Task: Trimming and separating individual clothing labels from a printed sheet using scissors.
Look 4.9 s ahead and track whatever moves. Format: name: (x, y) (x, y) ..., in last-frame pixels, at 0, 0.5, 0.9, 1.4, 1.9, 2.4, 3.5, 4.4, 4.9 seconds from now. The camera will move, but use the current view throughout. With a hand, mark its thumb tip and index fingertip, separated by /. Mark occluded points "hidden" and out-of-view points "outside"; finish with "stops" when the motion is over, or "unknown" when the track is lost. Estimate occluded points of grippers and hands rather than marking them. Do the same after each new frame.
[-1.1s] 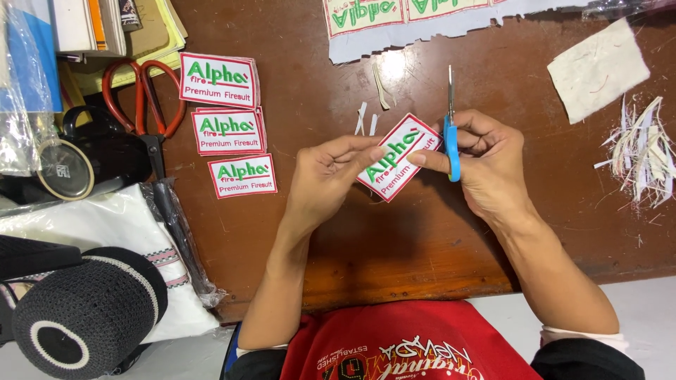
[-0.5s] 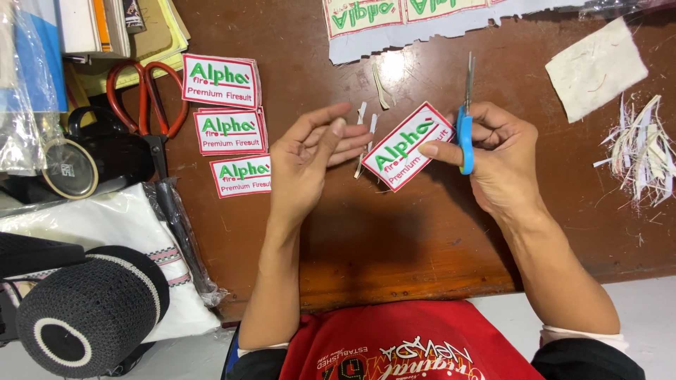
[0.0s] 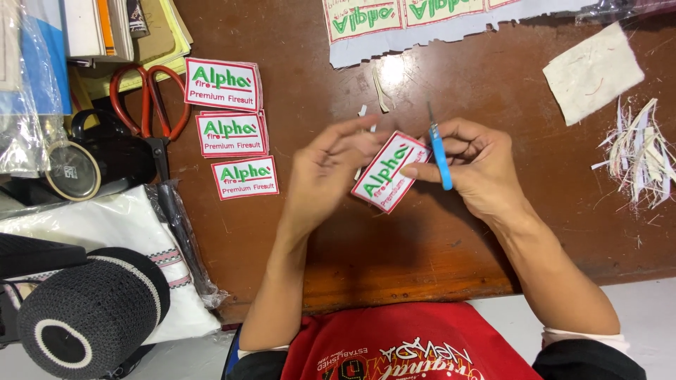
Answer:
white Alpha label with red border: (390, 172) (399, 168) (397, 175) (400, 179) (400, 183) (401, 186) (407, 175) (403, 182) (402, 177)
left hand: (373, 154)/(371, 120) (388, 157)/(385, 142) (359, 140)/(374, 131) (358, 160)/(377, 141) (369, 153)/(372, 152) (385, 155)/(386, 150) (370, 144)/(373, 138) (394, 154)/(392, 145) (379, 146)/(381, 139)

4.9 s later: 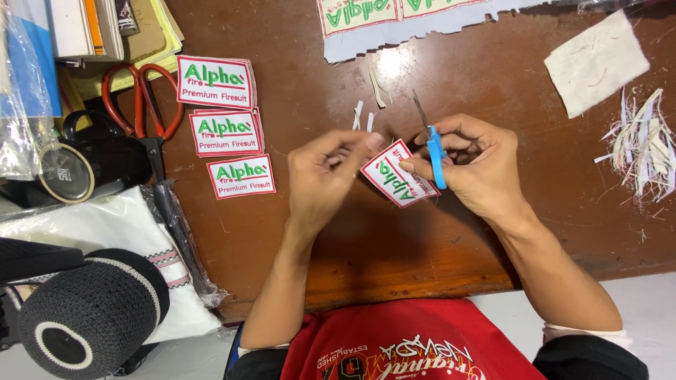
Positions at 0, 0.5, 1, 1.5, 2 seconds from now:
blue thread snips: (433, 144) (438, 142) (439, 140) (444, 139) (446, 137)
left hand: (375, 143)/(377, 136) (363, 137)/(368, 132) (351, 127)/(361, 125) (364, 137)/(366, 128) (377, 153)/(379, 140)
right hand: (402, 164)/(416, 134) (405, 162)/(421, 134) (406, 162)/(422, 133) (410, 160)/(428, 133) (410, 157)/(430, 129)

